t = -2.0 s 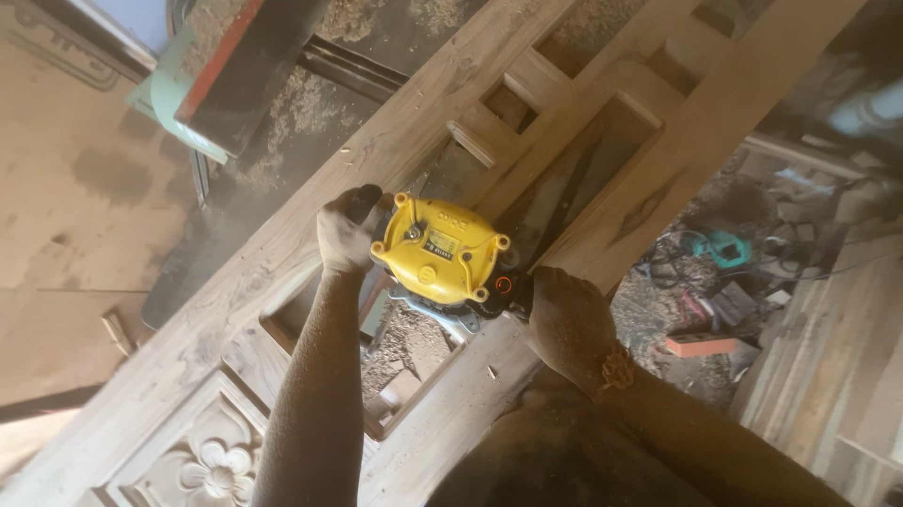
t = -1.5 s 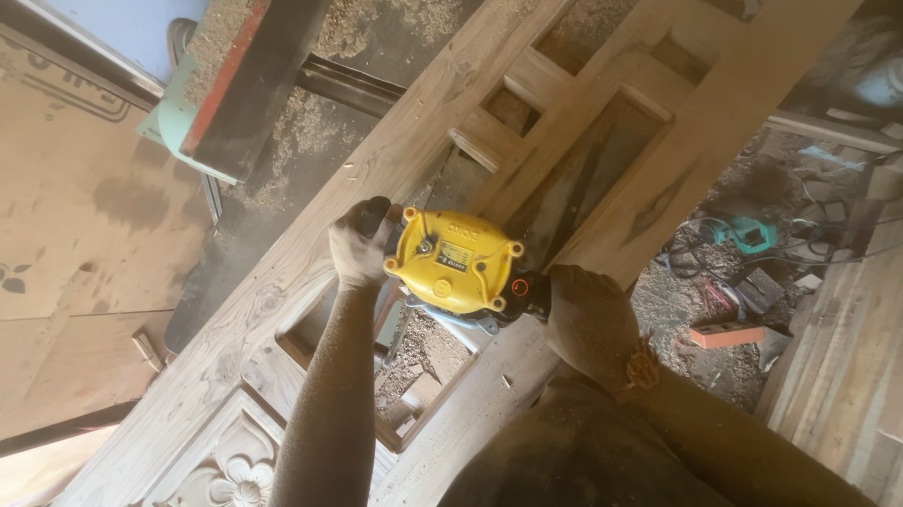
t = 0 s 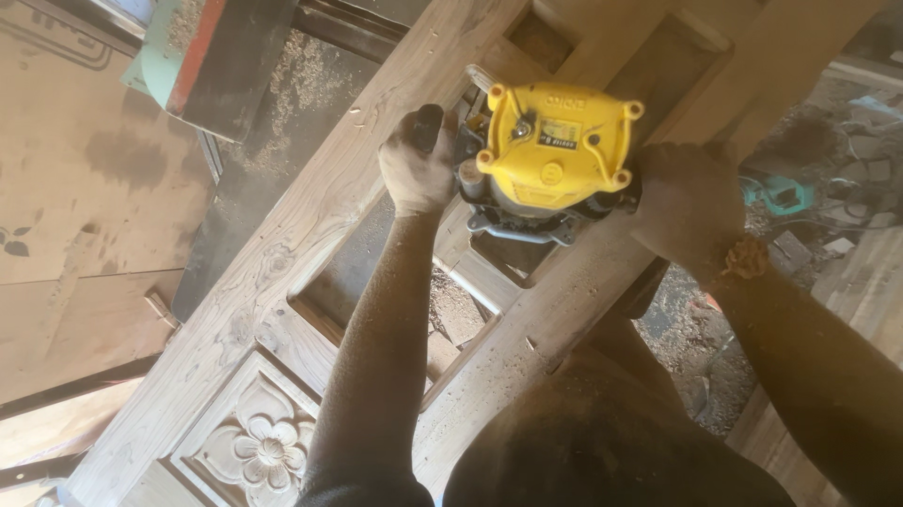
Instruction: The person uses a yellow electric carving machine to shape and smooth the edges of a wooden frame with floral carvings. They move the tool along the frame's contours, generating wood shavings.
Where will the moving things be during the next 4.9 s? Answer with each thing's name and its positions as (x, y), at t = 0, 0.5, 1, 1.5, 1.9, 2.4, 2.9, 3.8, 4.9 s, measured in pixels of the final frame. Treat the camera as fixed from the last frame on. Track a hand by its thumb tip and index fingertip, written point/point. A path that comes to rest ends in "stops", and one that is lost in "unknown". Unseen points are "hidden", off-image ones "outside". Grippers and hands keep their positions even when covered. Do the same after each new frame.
yellow electric wood router: (545, 162) (572, 127) (603, 87) (648, 42) outside outside outside outside outside
left hand: (448, 111)/(443, 127) (469, 83)/(456, 98) (492, 49)/(475, 70) (522, 12)/(504, 35) outside/(519, 4) outside outside outside outside
right hand: (615, 192)/(646, 205) (667, 165)/(670, 130) (691, 134)/(699, 94) (723, 96)/(738, 53) (749, 65)/(769, 21) (773, 13)/outside outside outside outside

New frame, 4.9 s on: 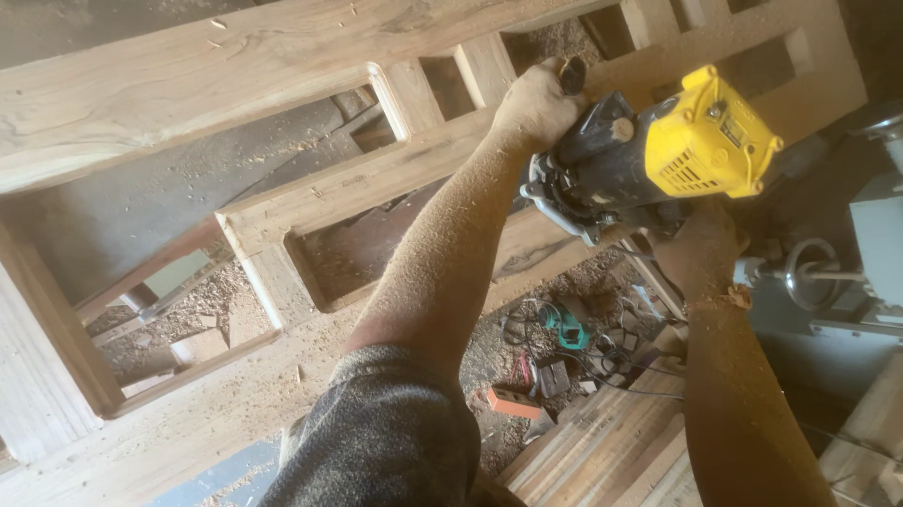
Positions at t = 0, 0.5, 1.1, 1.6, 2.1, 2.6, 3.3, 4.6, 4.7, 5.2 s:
yellow electric wood router: (660, 158) (660, 160) (621, 178) (543, 210) (443, 257) (334, 310) (317, 325) (261, 236) (265, 244) (250, 243)
left hand: (583, 99)/(573, 77) (583, 103)/(572, 79) (536, 127)/(532, 104) (457, 159)/(453, 139) (339, 210)/(336, 172) (212, 257)/(227, 245) (192, 254)/(197, 260) (153, 149)/(160, 174) (148, 162)/(163, 183) (141, 155)/(155, 173)
right hand: (643, 231)/(686, 196) (635, 230)/(682, 207) (606, 248)/(639, 216) (544, 281)/(581, 253) (455, 320)/(488, 296) (390, 344)/(413, 337) (389, 347)/(405, 338) (358, 286)/(374, 287) (362, 304)/(379, 293) (364, 302)/(375, 289)

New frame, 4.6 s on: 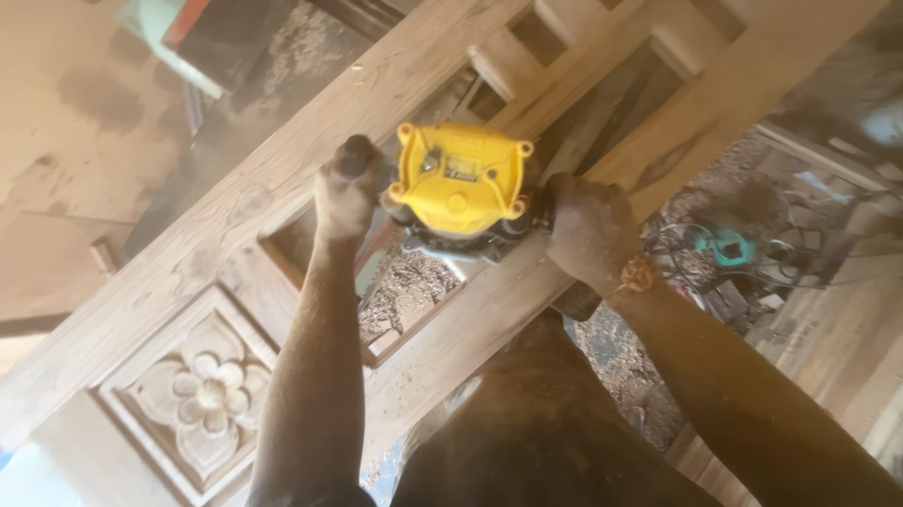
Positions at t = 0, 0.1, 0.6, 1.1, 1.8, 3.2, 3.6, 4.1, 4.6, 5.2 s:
yellow electric wood router: (457, 190) (462, 194) (453, 196) (456, 194) (638, 41) (683, 16) (730, 27) (746, 40) (745, 44) (674, 92)
left hand: (371, 153)/(377, 171) (373, 160)/(383, 174) (368, 157)/(379, 167) (377, 149)/(385, 162) outside/(551, 10) outside outside outside outside (593, 60)/(590, 58)
right hand: (542, 204)/(555, 200) (548, 219)/(560, 205) (550, 216)/(557, 202) (561, 212)/(566, 200) (694, 91)/(705, 87) (774, 35)/(796, 8) (803, 64)/(824, 42) (812, 91)/(834, 72) (804, 99)/(831, 78) (735, 152)/(744, 141)

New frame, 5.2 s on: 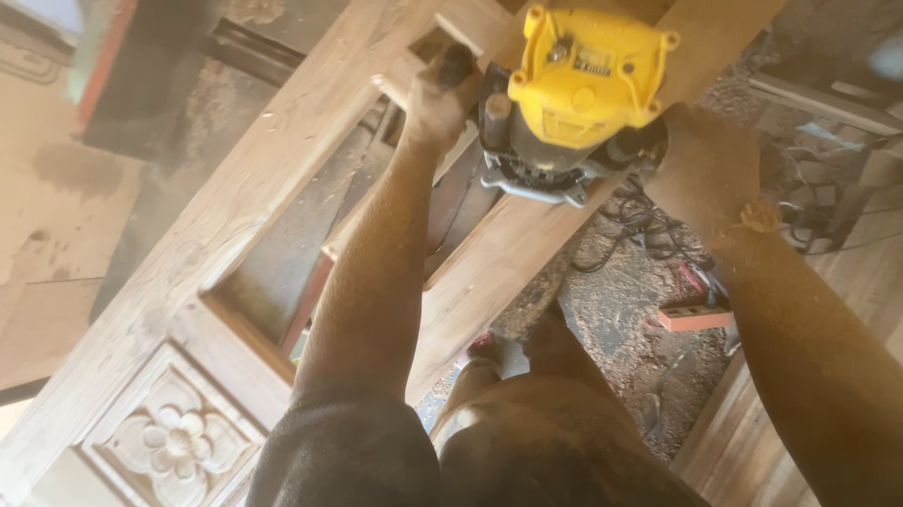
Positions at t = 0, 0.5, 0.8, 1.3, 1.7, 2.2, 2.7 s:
yellow electric wood router: (571, 101) (445, 252) (421, 286) (372, 259) (341, 244) (357, 241) (462, 80)
left hand: (482, 80)/(481, 77) (358, 215)/(366, 219) (333, 255)/(338, 251) (299, 235)/(305, 247) (275, 217)/(282, 218) (288, 213)/(296, 209) (366, 81)/(367, 77)
right hand: (647, 156)/(656, 143) (528, 273)/(547, 266) (499, 306)/(517, 292) (462, 260)/(479, 261) (462, 255)/(459, 239) (478, 255)/(474, 228) (564, 59)/(563, 42)

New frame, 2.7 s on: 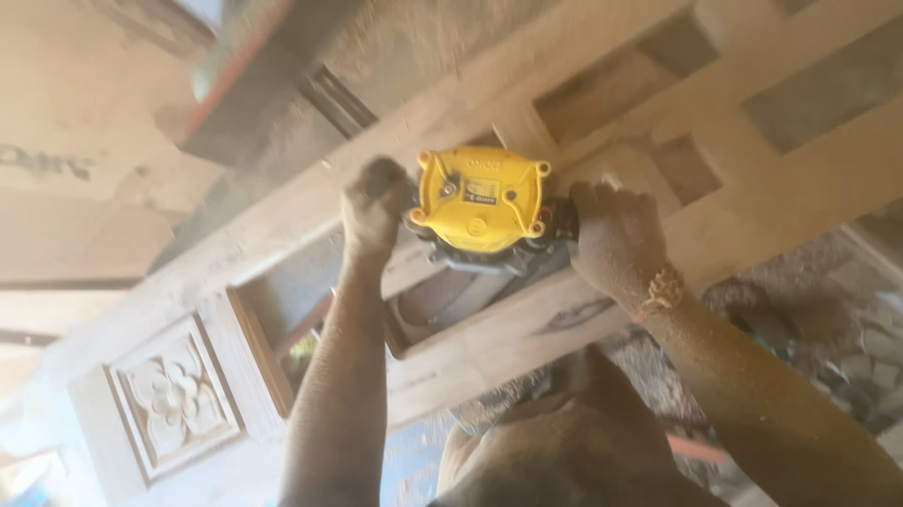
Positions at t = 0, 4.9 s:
right hand: (575, 221)/(576, 209) (678, 426)/(696, 400)

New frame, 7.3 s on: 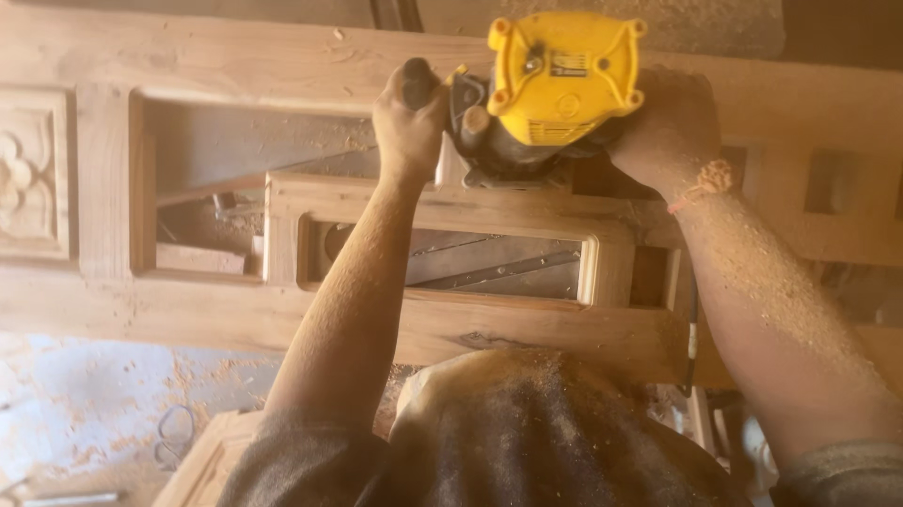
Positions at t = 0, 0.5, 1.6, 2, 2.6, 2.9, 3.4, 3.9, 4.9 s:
yellow electric wood router: (547, 99) (551, 106) (546, 153) (544, 163) (550, 168) (570, 168) (589, 154) (578, 146) (600, 122)
left hand: (436, 88)/(436, 96) (448, 92)/(445, 96) (452, 128)/(449, 130) (452, 137)/(449, 138) (456, 147)/(452, 141) (466, 149)/(460, 126) (467, 139)/(458, 103) (455, 116)/(446, 80) (497, 48)/(497, 31)
right hand: (591, 121)/(612, 117) (603, 133)/(627, 139) (596, 188)/(618, 180) (590, 201)/(605, 193) (589, 214)/(618, 207) (590, 221)/(607, 191) (591, 216)/(608, 159) (591, 226)/(623, 178) (577, 227)/(630, 238)

